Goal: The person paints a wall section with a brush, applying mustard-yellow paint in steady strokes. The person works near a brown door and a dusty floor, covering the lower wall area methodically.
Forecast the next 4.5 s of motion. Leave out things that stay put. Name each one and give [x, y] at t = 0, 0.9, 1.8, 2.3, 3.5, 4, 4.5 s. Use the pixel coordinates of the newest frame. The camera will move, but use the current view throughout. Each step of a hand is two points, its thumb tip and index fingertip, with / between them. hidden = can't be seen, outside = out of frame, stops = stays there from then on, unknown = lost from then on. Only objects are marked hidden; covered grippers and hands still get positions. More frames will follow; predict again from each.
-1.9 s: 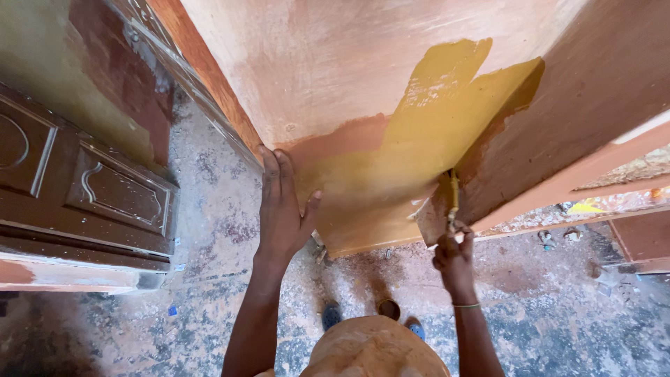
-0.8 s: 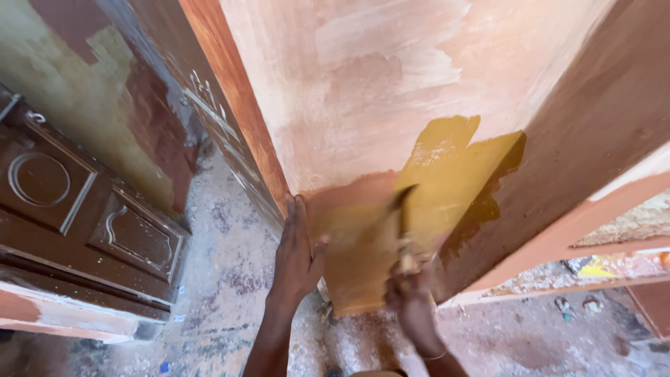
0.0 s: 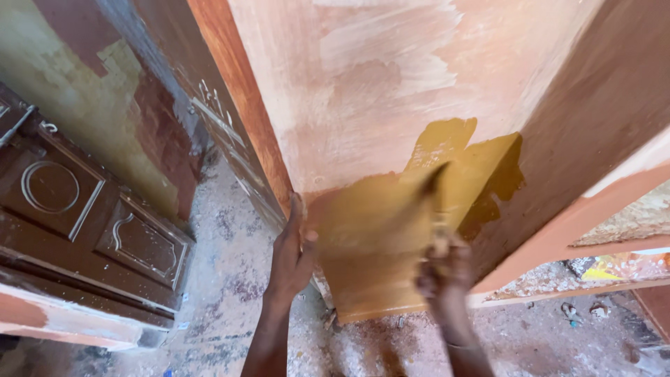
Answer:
wide paintbrush with yellow paint: [440, 215] [474, 203] [404, 209] [334, 282] [348, 211] [337, 246] [433, 212]
left hand: [312, 229]/[292, 196] [316, 228]/[289, 187] [290, 232]/[281, 182] [278, 238]/[275, 198] [288, 244]/[278, 208] [281, 242]/[272, 206] [306, 239]/[294, 206]
right hand: [455, 249]/[438, 238] [459, 252]/[469, 230] [417, 265]/[416, 238] [341, 305]/[339, 289] [383, 246]/[367, 224] [350, 280]/[350, 267] [452, 266]/[450, 240]

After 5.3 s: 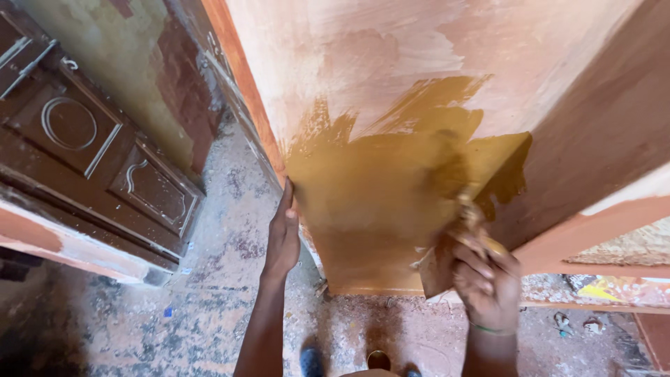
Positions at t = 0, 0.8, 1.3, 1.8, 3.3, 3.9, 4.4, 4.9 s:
wide paintbrush with yellow paint: [461, 194] [407, 169] [462, 174] [424, 257] [479, 200] [397, 266] [443, 192] [364, 275]
left hand: [292, 209]/[286, 181] [298, 219]/[290, 190] [292, 217]/[287, 190] [291, 217]/[283, 188] [300, 216]/[287, 187] [304, 217]/[292, 190] stops
right hand: [491, 238]/[472, 218] [447, 224]/[419, 195] [446, 232]/[461, 211] [418, 286]/[424, 272] [477, 258]/[490, 227] [394, 291]/[403, 276] [447, 258]/[446, 228] [363, 298]/[365, 281]

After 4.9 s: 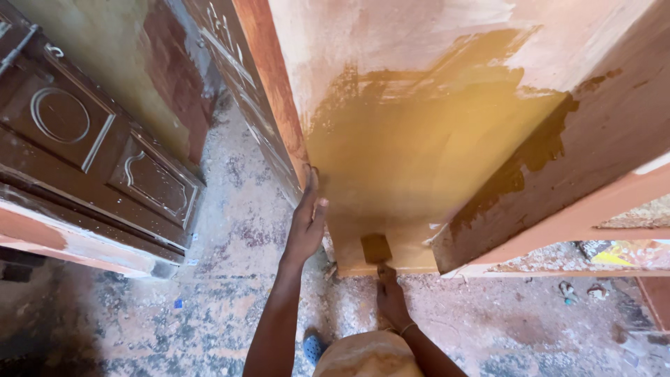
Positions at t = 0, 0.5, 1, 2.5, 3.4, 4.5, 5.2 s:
wide paintbrush with yellow paint: [379, 257] [389, 176] [343, 239] [412, 224] [449, 232] [457, 231] [442, 238]
left hand: [325, 198]/[312, 170] [312, 197]/[308, 172] [284, 198]/[287, 173] [351, 195]/[318, 162] stops
right hand: [378, 280]/[380, 263] [406, 240]/[405, 212] [347, 272]/[350, 253] [422, 257]/[420, 231] [448, 258]/[447, 256] [459, 266]/[457, 245] [433, 267]/[440, 260]

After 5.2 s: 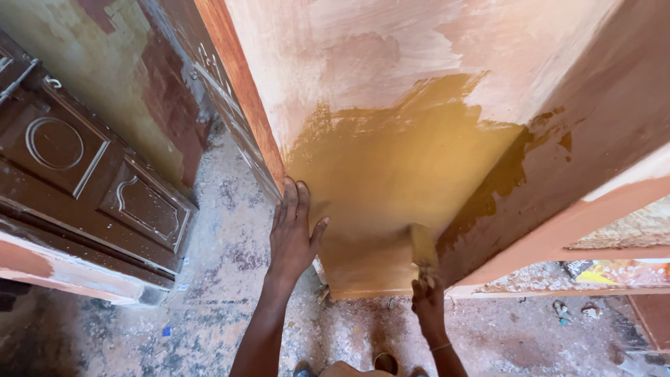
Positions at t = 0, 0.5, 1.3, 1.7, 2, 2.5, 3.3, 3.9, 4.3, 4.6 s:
wide paintbrush with yellow paint: [423, 254] [321, 277] [318, 275] [416, 237] [419, 235] [395, 226] [351, 226] [337, 226] [485, 212] [416, 215]
left hand: [326, 218]/[300, 183] [324, 221]/[298, 182] [323, 219]/[301, 181] [323, 219]/[304, 182] [324, 218]/[303, 182] [321, 214]/[303, 182] [328, 215]/[302, 185] [316, 209]/[300, 178] [323, 205]/[284, 166] [330, 207]/[290, 165]
right hand: [415, 284]/[422, 276] [322, 300]/[325, 281] [332, 287]/[332, 273] [427, 267]/[422, 254] [418, 261]/[405, 264] [409, 252]/[396, 241] [373, 255]/[360, 245] [354, 264]/[348, 249] [480, 242]/[474, 227] [423, 248]/[416, 246]

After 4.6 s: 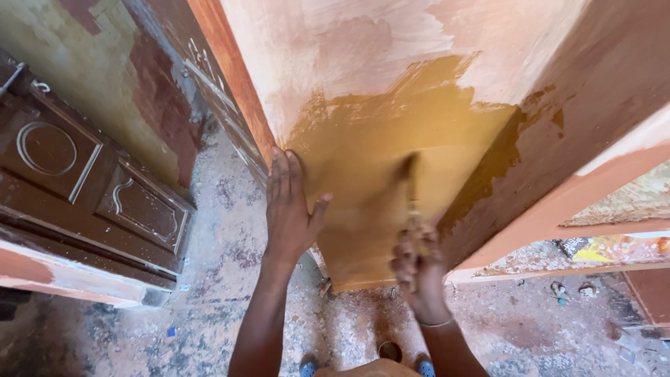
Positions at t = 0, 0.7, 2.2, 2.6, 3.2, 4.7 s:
wide paintbrush with yellow paint: [414, 197] [488, 175] [334, 209] [315, 218] [317, 186] [321, 237]
left hand: [328, 193]/[287, 152] [325, 178]/[283, 134] [313, 228]/[305, 208] [330, 242]/[341, 246] [319, 219]/[330, 220] [323, 272]/[312, 241]
right hand: [422, 230]/[415, 228] [482, 214]/[477, 206] [361, 243]/[356, 238] [427, 189]/[416, 195] [500, 51]/[531, 5] [483, 45]/[517, 0]

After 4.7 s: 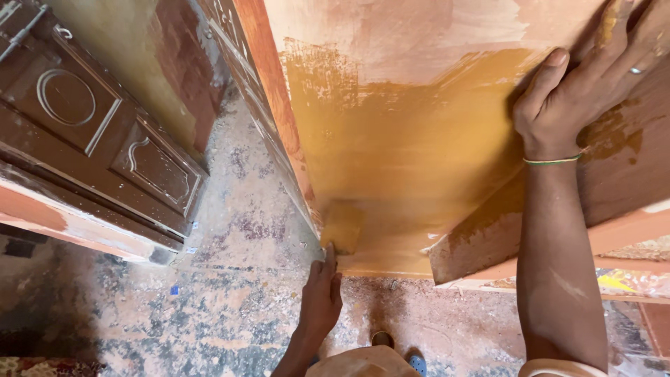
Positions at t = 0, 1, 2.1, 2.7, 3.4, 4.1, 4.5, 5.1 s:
wide paintbrush with yellow paint: [339, 236] [369, 217] [407, 193] [400, 253] [445, 184] [471, 204] [413, 196] [447, 213]
left hand: [337, 271]/[329, 238] [359, 260]/[342, 230] [395, 246]/[396, 213] [402, 273]/[403, 276] [439, 221]/[441, 213] [458, 231]/[463, 241] [402, 238]/[406, 234] [426, 253]/[431, 233]
right hand: [563, 51]/[618, 3] [554, 51]/[611, 4] [552, 48]/[608, 3] [550, 49]/[606, 11] [556, 48]/[597, 15] [551, 50]/[600, 17] [550, 52]/[601, 22] [545, 53]/[598, 20]

